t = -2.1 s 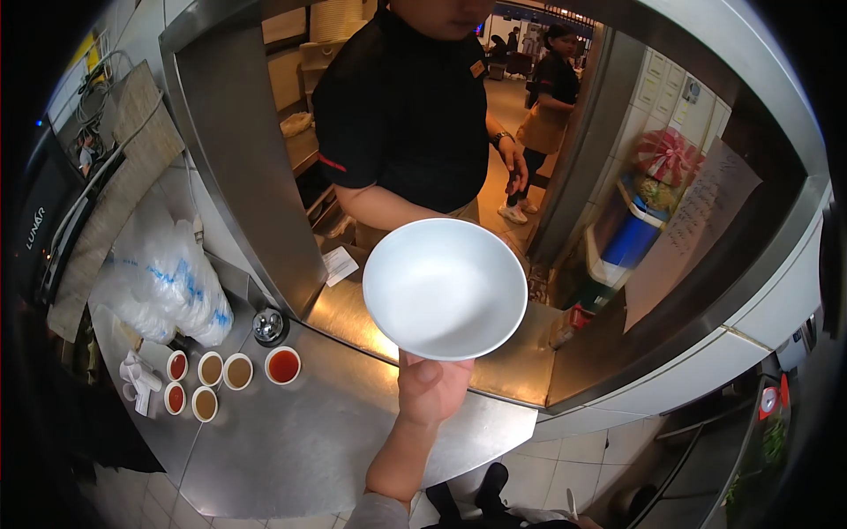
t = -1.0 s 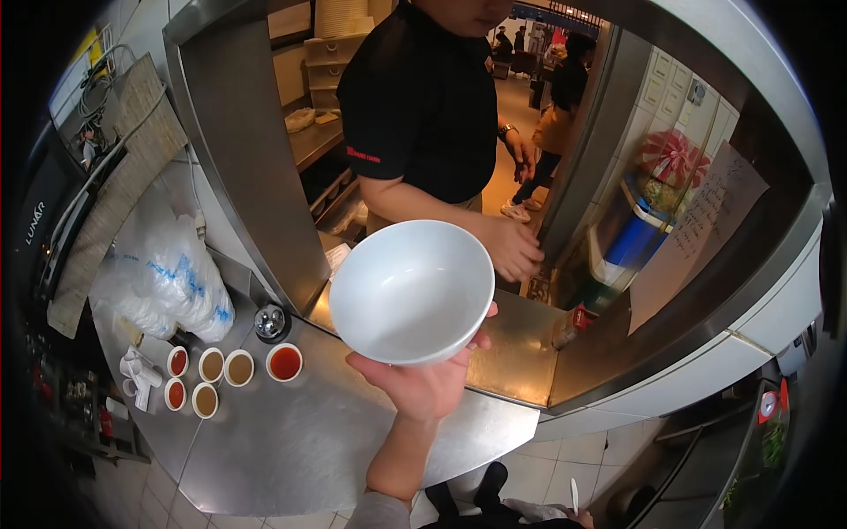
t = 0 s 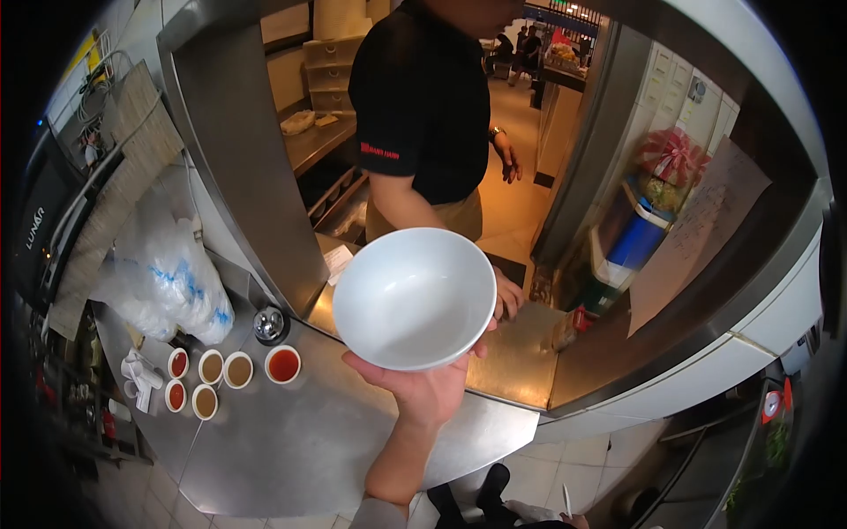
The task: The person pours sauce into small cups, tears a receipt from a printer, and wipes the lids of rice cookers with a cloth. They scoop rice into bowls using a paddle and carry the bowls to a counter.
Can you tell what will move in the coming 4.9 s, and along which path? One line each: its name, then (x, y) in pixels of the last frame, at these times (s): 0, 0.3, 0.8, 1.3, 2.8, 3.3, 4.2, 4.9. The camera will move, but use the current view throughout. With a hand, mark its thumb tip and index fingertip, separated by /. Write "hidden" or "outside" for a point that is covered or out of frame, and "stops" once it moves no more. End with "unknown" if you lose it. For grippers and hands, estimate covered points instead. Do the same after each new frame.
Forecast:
white bowl: (414, 299) (425, 327) (396, 393) (564, 488) (715, 377) (747, 311) (759, 234) (780, 231)
white rice paddle: (566, 499) (566, 496) (568, 501) (642, 478) (723, 372) (761, 319) (789, 262) (779, 259)
white cloth: (533, 514) (530, 510) (534, 515) (605, 516) (706, 374) (820, 293) (815, 309) (815, 309)
left hand: (331, 352)/(410, 269) (338, 376)/(422, 288) (333, 469)/(379, 346) (543, 485)/(552, 468) (713, 357)/(715, 372) (745, 290)/(745, 308) (754, 221)/(758, 232) (781, 224)/(778, 226)
right hand: (558, 515)/(564, 519) (559, 511)/(563, 519) (561, 515)/(564, 523) (622, 505)/(611, 504) (720, 381)/(716, 378) unknown

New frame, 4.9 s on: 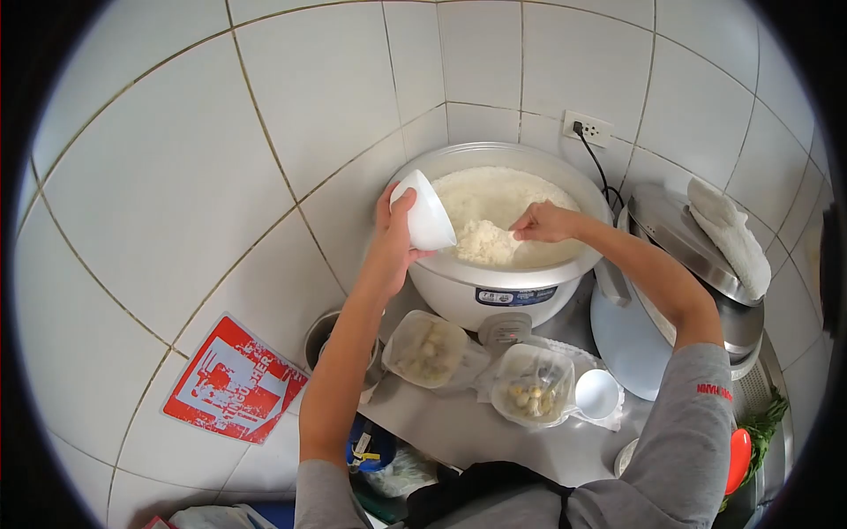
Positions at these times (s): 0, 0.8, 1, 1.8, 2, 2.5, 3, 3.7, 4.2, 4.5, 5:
white bowl: (425, 212) (457, 160) (438, 158) (421, 171) (439, 184) (475, 177) (464, 172) (428, 172) (471, 180) (482, 176) (485, 175)
white rice paddle: (500, 238) (512, 129) (507, 166) (494, 212) (509, 154) (497, 149) (517, 131) (507, 242) (495, 166) (504, 151) (499, 157)
left hand: (408, 194)/(403, 189) (419, 140)/(453, 148) (399, 139)/(433, 146) (386, 150)/(415, 157) (408, 158)/(433, 169) (436, 159)/(469, 160) (430, 154)/(459, 154) (399, 167)/(426, 155) (433, 168)/(462, 165) (446, 161)/(475, 161) (452, 163)/(483, 159)
right hand: (519, 239)/(514, 237) (537, 129)/(531, 129) (525, 161)/(520, 160) (513, 209)/(506, 207) (528, 162)/(523, 155) (533, 144)/(516, 139) (547, 144)/(538, 143) (519, 239)/(516, 237) (528, 169)/(524, 156) (540, 167)/(527, 147) (544, 184)/(521, 165)

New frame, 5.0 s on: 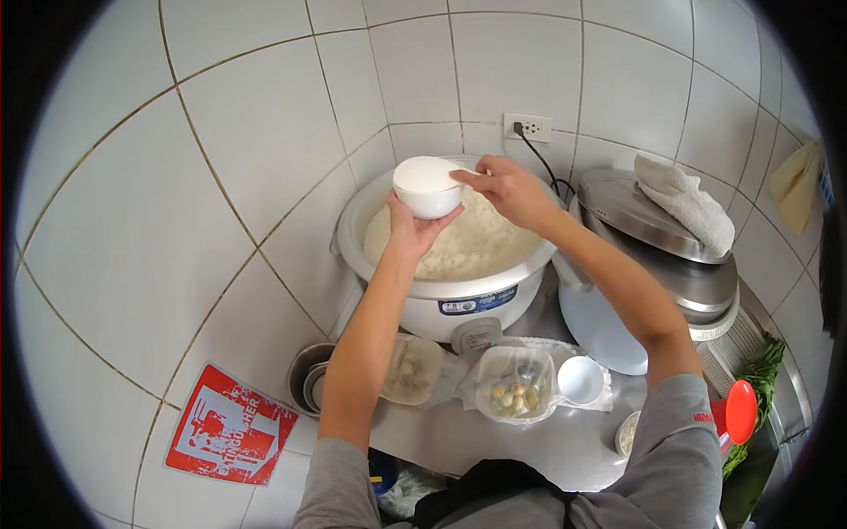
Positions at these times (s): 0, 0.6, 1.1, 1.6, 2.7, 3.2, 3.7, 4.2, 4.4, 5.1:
white bowl: (429, 192) (427, 187) (416, 191) (407, 198) (413, 190) (422, 194) (419, 197) (437, 199) (476, 199) (591, 453)
white rice paddle: (437, 173) (435, 160) (414, 152) (408, 173) (452, 131) (422, 155) (426, 136) (512, 114) (500, 166) (619, 442)
left hand: (395, 187)/(424, 177) (391, 178)/(421, 164) (371, 185)/(409, 173) (362, 186)/(404, 179) (383, 176)/(426, 173) (383, 175)/(424, 176) (390, 183)/(430, 181) (416, 181)/(456, 178) (428, 179)/(468, 169) (539, 440)/(556, 435)
right hand: (484, 191)/(459, 177) (482, 176)/(467, 154) (458, 176)/(447, 162) (450, 170)/(431, 164) (498, 152)/(487, 142) (470, 163)/(455, 152) (471, 160)/(459, 148) (544, 158)/(533, 141) (540, 213)/(529, 183) (613, 465)/(617, 455)

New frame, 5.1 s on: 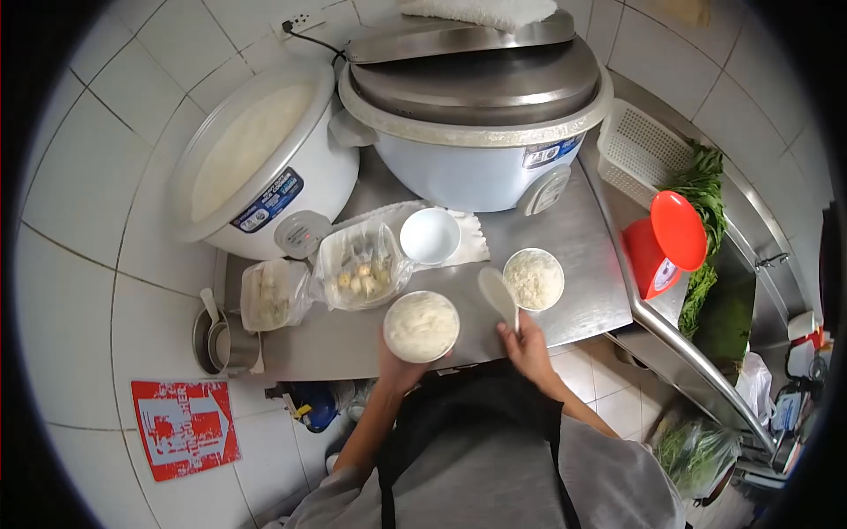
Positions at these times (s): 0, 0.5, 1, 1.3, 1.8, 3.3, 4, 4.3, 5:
white bowl: (421, 327) (493, 299) (493, 292) stops
white rice paddle: (500, 296) (556, 272) (446, 210) (449, 187) (370, 189) (202, 174) (212, 122) (175, 84) (259, 83)
white bowl: (430, 235) (430, 235) (428, 239) (425, 253) (370, 249) (169, 266) (190, 185) (208, 148) (187, 152)
left hand: (391, 320)/(420, 307) (451, 282)/(467, 292) (422, 264)/(437, 276) (389, 260)/(377, 248) (336, 247)/(322, 226) (127, 297)/(140, 266) (145, 188)/(166, 178) (163, 166)/(185, 142) (148, 174)/(167, 149)
right hand: (503, 326)/(505, 312) (537, 306)/(528, 302) (458, 236)/(473, 234) (431, 241)/(444, 238) (359, 220)/(376, 214) (211, 162)/(205, 168) (223, 117)/(233, 109) (186, 60)/(180, 68) (264, 65)/(266, 67)

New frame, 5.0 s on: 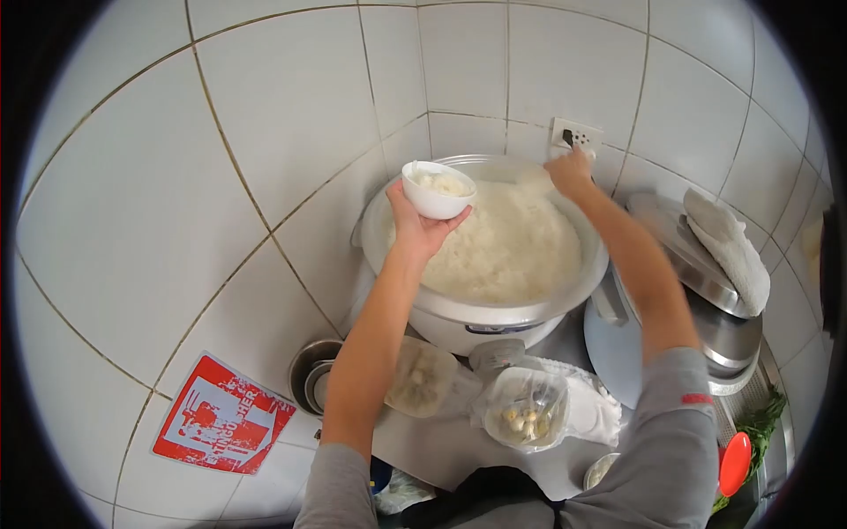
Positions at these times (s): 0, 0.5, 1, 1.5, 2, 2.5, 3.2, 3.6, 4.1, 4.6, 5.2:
white rice paddle: (536, 180) (501, 226) (512, 181) (479, 133) (484, 137) (475, 141) (453, 167) (475, 131) (473, 158) (472, 151) (455, 138)
white bowl: (438, 189) (403, 201) (432, 215) (457, 189) (454, 178) (441, 183) (435, 199) (438, 196) (438, 201) (428, 201) (424, 196)
left hand: (403, 182)/(437, 175) (362, 186)/(400, 184) (398, 189)/(430, 193) (423, 182)/(455, 174) (411, 168)/(448, 161) (400, 172)/(435, 167) (405, 183)/(438, 176) (418, 177)/(452, 179) (410, 178)/(452, 184) (401, 182)/(438, 186) (387, 179)/(422, 178)
right hand: (553, 170)/(549, 170) (519, 226)/(514, 223) (536, 191)/(536, 192) (530, 142)/(508, 135) (532, 134)/(514, 121) (522, 131)/(505, 120) (497, 153)/(481, 142) (520, 136)/(504, 124) (516, 153)/(504, 140) (523, 148)/(507, 132) (498, 147)/(482, 138)

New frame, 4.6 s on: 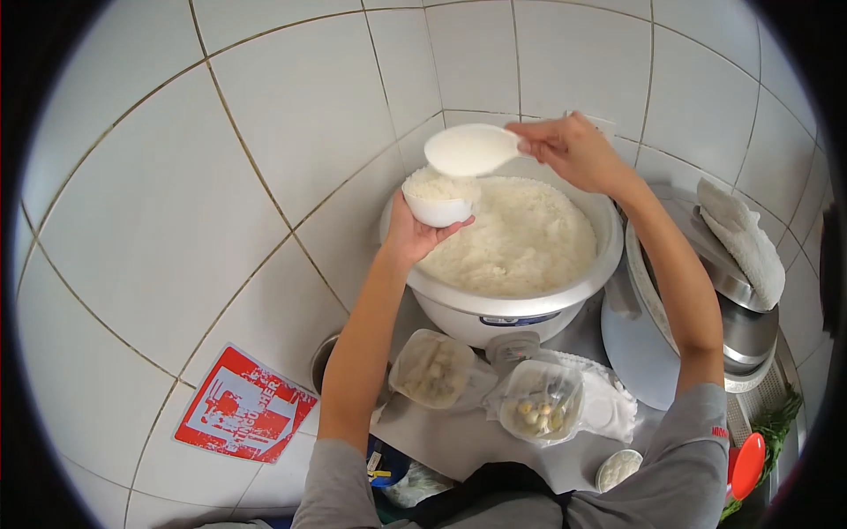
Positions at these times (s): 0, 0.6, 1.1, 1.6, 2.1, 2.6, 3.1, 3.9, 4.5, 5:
white rice paddle: (476, 148) (459, 136) (482, 111) (436, 160) (447, 127) (479, 158) (485, 141) (446, 141) (519, 197) (484, 238)
white bowl: (441, 197) (436, 193) (424, 187) (430, 200) (433, 200) (439, 203) (446, 206) (443, 205) (426, 200) (398, 216)
left hand: (413, 180)/(450, 183) (399, 177)/(434, 176) (382, 179)/(420, 168) (395, 187)/(435, 181) (391, 181)/(436, 179) (408, 184)/(453, 183) (409, 183)/(456, 187) (402, 184)/(447, 188) (387, 188)/(427, 184) (357, 202)/(398, 197)
right hand: (525, 142)/(509, 128) (501, 143)/(486, 135) (527, 129)/(510, 121) (487, 153)/(466, 142) (495, 123)/(475, 111) (529, 150)/(504, 141) (533, 145)/(516, 136) (492, 128)/(476, 120) (553, 191)/(545, 190) (506, 233)/(499, 229)

